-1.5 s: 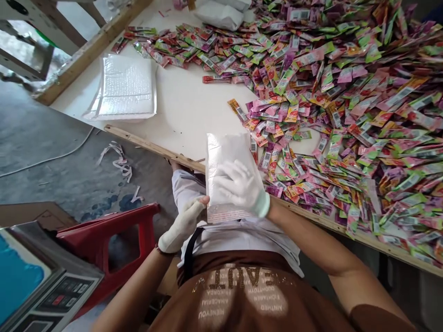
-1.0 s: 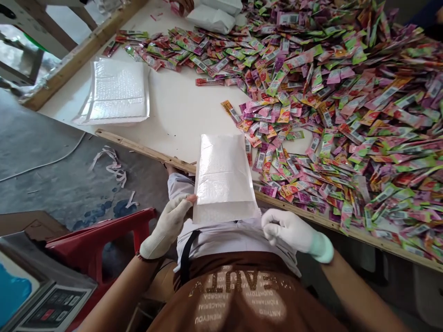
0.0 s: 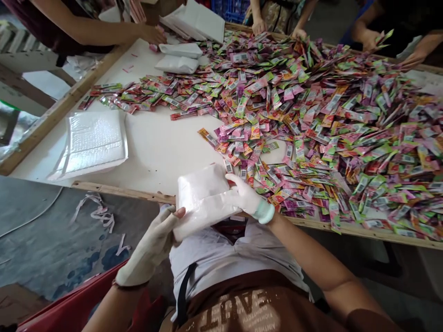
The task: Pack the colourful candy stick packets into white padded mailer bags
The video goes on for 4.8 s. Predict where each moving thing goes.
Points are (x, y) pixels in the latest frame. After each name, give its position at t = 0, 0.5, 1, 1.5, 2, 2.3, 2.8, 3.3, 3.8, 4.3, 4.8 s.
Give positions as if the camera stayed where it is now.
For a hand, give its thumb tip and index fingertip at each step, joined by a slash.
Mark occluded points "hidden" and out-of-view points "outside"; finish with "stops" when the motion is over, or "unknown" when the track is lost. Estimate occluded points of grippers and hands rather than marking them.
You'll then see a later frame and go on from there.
white padded mailer bag: (204, 198) (138, 20) (153, 66) stops
bunch of colourful candy stick packets: hidden hidden hidden (215, 159) (212, 165) (226, 186) (228, 162) (233, 160) (240, 175) (229, 172) (237, 186)
left hand: (189, 213)/(186, 217) (220, 134)/(218, 116) (239, 191)/(235, 170) (221, 168)/(217, 173) (216, 169)/(213, 164) (226, 195)/(225, 186) (232, 169)/(228, 168) (232, 165)/(230, 165) (234, 182)/(241, 176) (226, 181)/(231, 167) (229, 189)/(237, 181)
right hand: (222, 199)/(224, 177) (278, 169)/(276, 155) (254, 192)/(260, 172) (277, 173)/(274, 172) (270, 164)/(267, 166) (268, 182)/(271, 177) (287, 162)/(282, 165) (261, 184)/(261, 180) (247, 170)/(247, 167) (255, 169)/(251, 166) (246, 175)/(243, 169)

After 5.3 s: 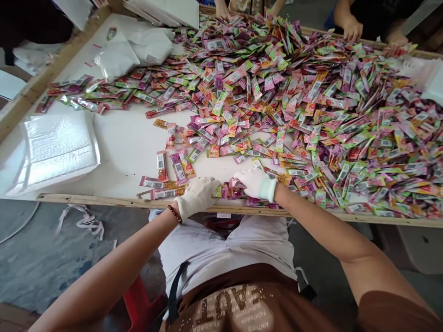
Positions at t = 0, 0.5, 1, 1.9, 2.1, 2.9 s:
bunch of colourful candy stick packets: (223, 191) (198, 170) (200, 165) (155, 159) (156, 158) (148, 160)
left hand: (217, 196)/(218, 188) (198, 180)/(196, 172) (203, 177)/(197, 169) (167, 166)/(152, 166) (167, 165)/(154, 167) (150, 172)/(147, 168)
right hand: (246, 188)/(238, 181) (242, 186)/(238, 182) (234, 155)/(234, 146) (230, 171)/(227, 164) (239, 164)/(238, 161) (204, 164)/(203, 153)

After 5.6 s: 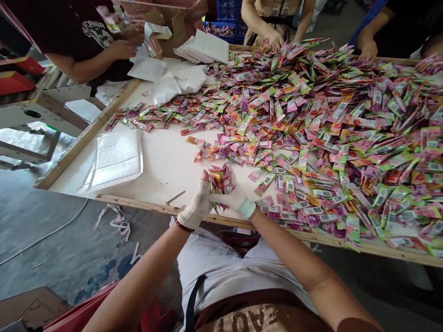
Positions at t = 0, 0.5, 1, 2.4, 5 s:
white padded mailer bag: (118, 158) (113, 155) (176, 176) (177, 164) (219, 217)
left hand: (227, 188)/(229, 181) (122, 171)/(122, 163) (201, 193)/(204, 190) (216, 174)/(220, 178) (217, 256)/(210, 273)

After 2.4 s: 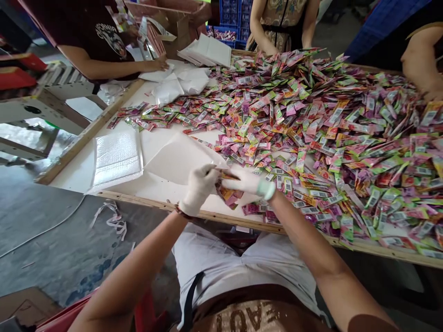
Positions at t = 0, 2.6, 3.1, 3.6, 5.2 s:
white padded mailer bag: (181, 160) (221, 218) (192, 225) (210, 218) (196, 87)
left hand: (218, 172)/(221, 176) (217, 251)/(210, 267) (199, 242)/(199, 249) (186, 240)/(188, 237) (248, 164)/(247, 149)
right hand: (220, 182)/(216, 178) (188, 214)/(181, 192) (202, 263)/(197, 255) (280, 257)/(279, 260) (246, 182)/(251, 163)

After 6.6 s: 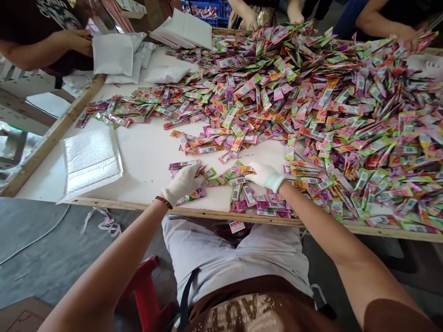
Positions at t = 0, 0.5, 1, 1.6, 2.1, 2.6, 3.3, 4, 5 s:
bunch of colourful candy stick packets: (203, 172) (181, 157) (180, 156) (215, 183) (284, 176) (277, 172) (283, 178) (294, 175) hidden
handful of orange and pink candy stick packets: (245, 170) (253, 166) (261, 176) (294, 172) (312, 168) (305, 175) (312, 181) (314, 193) hidden
left hand: (206, 176)/(201, 176) (187, 165)/(181, 160) (186, 159)/(180, 161) (220, 188)/(212, 188) (288, 183)/(282, 185) (273, 179)/(275, 174) (280, 187)/(282, 178) (299, 185)/(293, 180) unknown
right hand: (246, 176)/(250, 173) (247, 176)/(251, 167) (262, 181)/(262, 178) (289, 180)/(291, 171) (305, 172)/(303, 166) (301, 181)/(300, 175) (317, 186)/(308, 177) (313, 200)/(310, 188) unknown

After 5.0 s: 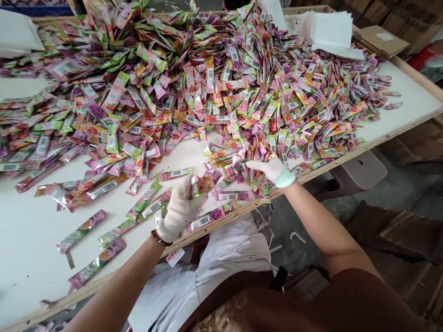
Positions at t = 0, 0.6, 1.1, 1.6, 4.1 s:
bunch of colourful candy stick packets: hidden (163, 196) (153, 193) (168, 173) (94, 237)
handful of orange and pink candy stick packets: hidden (201, 176) (244, 161) (251, 158) (107, 230)

